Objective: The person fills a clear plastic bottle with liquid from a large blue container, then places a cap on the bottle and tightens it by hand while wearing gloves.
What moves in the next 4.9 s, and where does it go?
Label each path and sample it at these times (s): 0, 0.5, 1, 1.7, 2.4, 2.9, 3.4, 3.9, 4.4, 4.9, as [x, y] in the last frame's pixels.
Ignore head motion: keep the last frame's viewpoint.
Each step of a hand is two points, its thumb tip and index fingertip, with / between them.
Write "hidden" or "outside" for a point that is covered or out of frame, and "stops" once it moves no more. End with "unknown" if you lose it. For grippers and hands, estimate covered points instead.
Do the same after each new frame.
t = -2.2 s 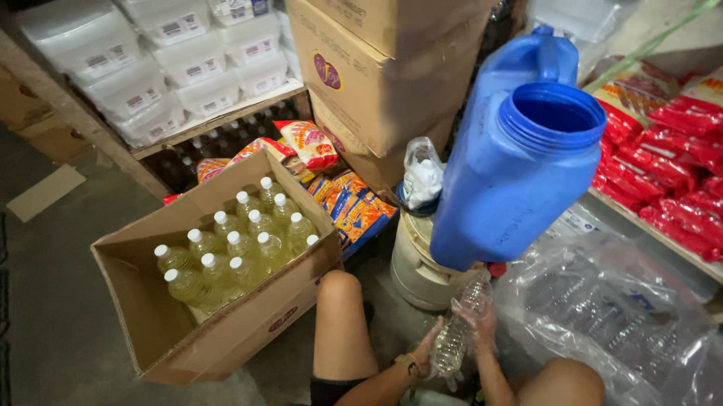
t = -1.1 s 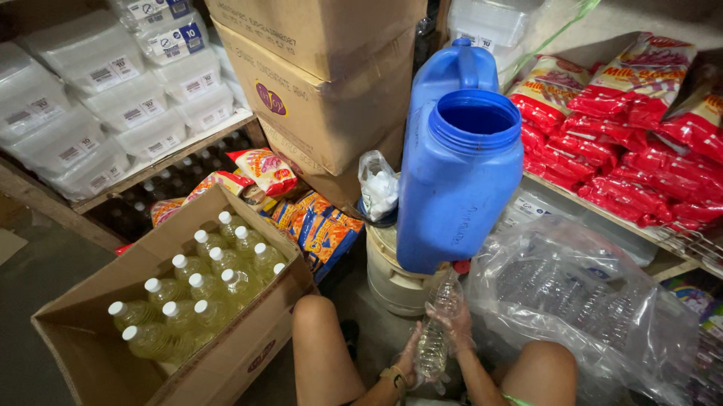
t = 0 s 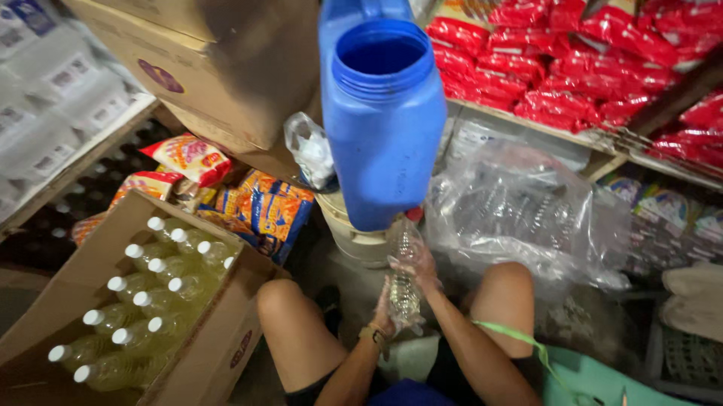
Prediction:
right hand: [399, 255]/[408, 236] [398, 266]/[411, 241] [404, 260]/[412, 244] [394, 270]/[410, 244] stops

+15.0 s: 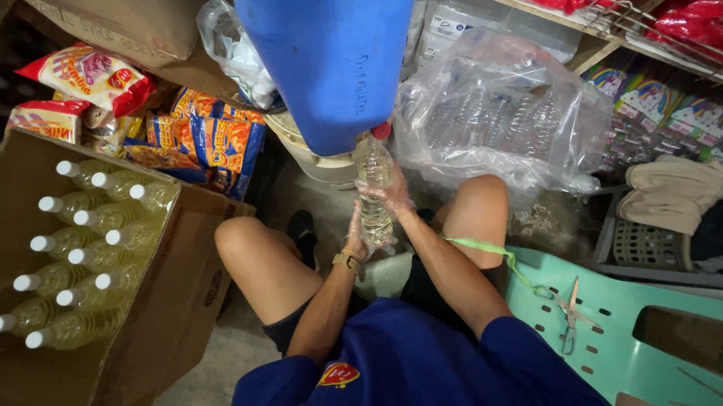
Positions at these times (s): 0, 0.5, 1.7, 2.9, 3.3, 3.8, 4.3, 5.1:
right hand: [362, 191]/[383, 156] [361, 190]/[379, 160] [361, 190]/[379, 158] [361, 190]/[381, 156] [360, 191]/[378, 158] [360, 191]/[380, 159] [361, 189]/[380, 159] [364, 172]/[401, 138]

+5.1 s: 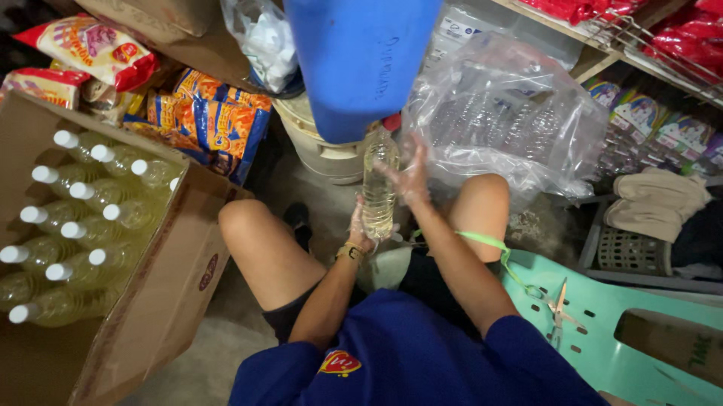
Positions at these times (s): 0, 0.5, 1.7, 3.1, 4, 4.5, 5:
right hand: [373, 162]/[412, 130] [385, 129]/[385, 113] [385, 122]/[392, 118] [388, 130]/[375, 119] [399, 115]/[403, 121] [380, 118]/[390, 121] [377, 168]/[386, 143]

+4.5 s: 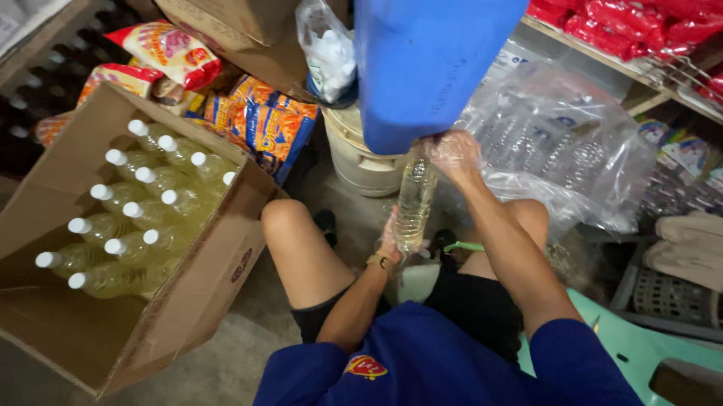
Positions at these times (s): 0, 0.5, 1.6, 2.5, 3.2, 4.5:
clear plastic bottle: [416, 197] [413, 196] [442, 192] [610, 48] outside [597, 15]
left hand: [392, 206]/[416, 209] [391, 204]/[415, 210] [404, 204]/[430, 206] [558, 165]/[551, 44] [672, 30]/outside [576, 111]/outside
right hand: [428, 135]/[436, 140] [415, 184]/[426, 161] [440, 195]/[457, 154] [554, 45]/outside outside [563, 7]/outside

